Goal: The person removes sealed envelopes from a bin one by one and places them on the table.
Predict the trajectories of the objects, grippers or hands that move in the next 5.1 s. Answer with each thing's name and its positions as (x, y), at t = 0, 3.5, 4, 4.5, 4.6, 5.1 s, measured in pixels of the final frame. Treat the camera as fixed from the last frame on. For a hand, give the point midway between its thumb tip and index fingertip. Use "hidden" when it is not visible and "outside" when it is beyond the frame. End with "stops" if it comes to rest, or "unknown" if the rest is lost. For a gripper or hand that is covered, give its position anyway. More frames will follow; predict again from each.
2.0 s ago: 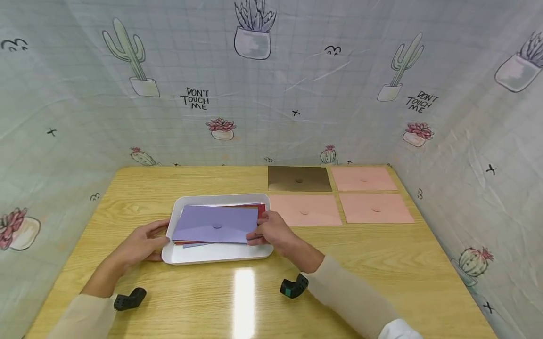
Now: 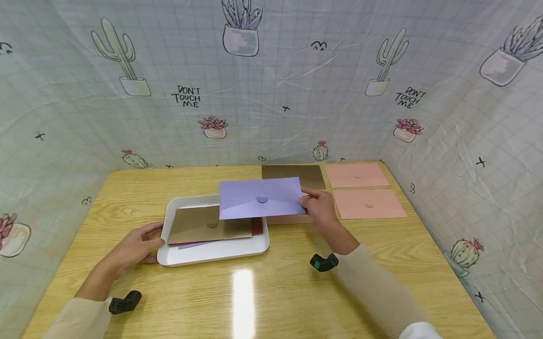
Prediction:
purple envelope: (261, 199) hidden hidden (380, 236) stops

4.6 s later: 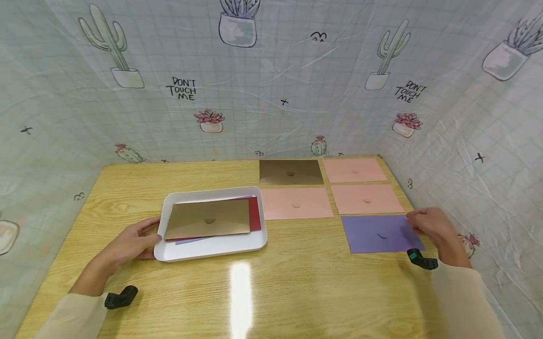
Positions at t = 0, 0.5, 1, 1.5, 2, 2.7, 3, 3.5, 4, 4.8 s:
gold envelope: (209, 219) (209, 219) (209, 219) (209, 219) (209, 219) (209, 219) (207, 218) (206, 214) (204, 214) (235, 208)
right hand: (407, 219) (364, 206) (342, 202) (314, 205) (269, 213) (242, 218) (246, 213) (240, 208) (238, 212) (273, 205)

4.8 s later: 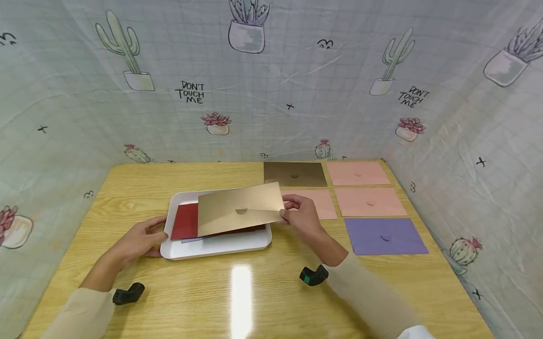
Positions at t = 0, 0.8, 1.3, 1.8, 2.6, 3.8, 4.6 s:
gold envelope: (240, 209) (276, 212) (293, 217) (311, 221) (311, 241) stops
right hand: (278, 206) (313, 212) (330, 220) (348, 224) (346, 242) (344, 245) (343, 239)

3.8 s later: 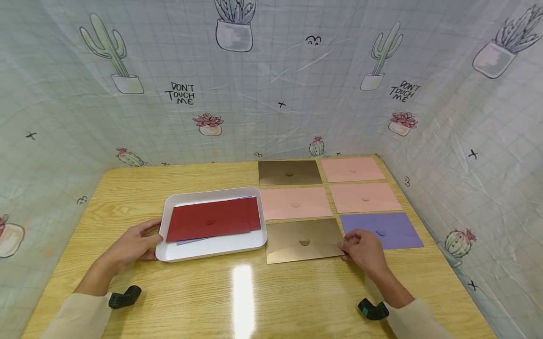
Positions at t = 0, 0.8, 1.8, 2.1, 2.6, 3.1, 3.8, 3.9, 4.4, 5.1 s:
red envelope: (210, 220) (210, 220) (210, 220) (210, 220) (210, 220) (206, 220) (207, 220) (207, 218) (207, 216) (211, 201)
right hand: (340, 242) (339, 236) (316, 226) (297, 220) (245, 215) (240, 212) (246, 210) (246, 210) (240, 205) (247, 194)

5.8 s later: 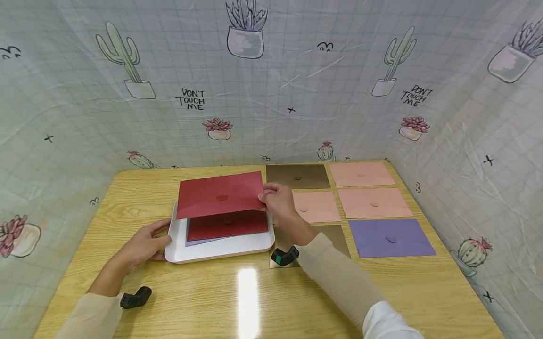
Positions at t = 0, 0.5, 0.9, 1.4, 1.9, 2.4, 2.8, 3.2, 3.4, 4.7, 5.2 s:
red envelope: (221, 195) (224, 192) (226, 188) (228, 185) (228, 180) (229, 174) (229, 170) (229, 173) (230, 175) (229, 181) (229, 181)
right hand: (257, 191) (259, 188) (261, 186) (262, 182) (262, 178) (261, 172) (260, 169) (257, 170) (257, 171) (260, 191) (252, 205)

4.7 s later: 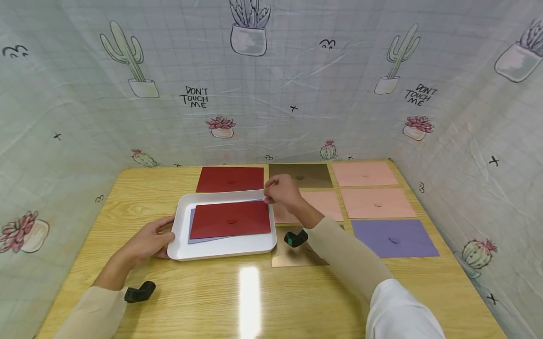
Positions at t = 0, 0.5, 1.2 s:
red envelope: (231, 220) (231, 220) (219, 221)
right hand: (262, 189) (254, 203) (251, 202)

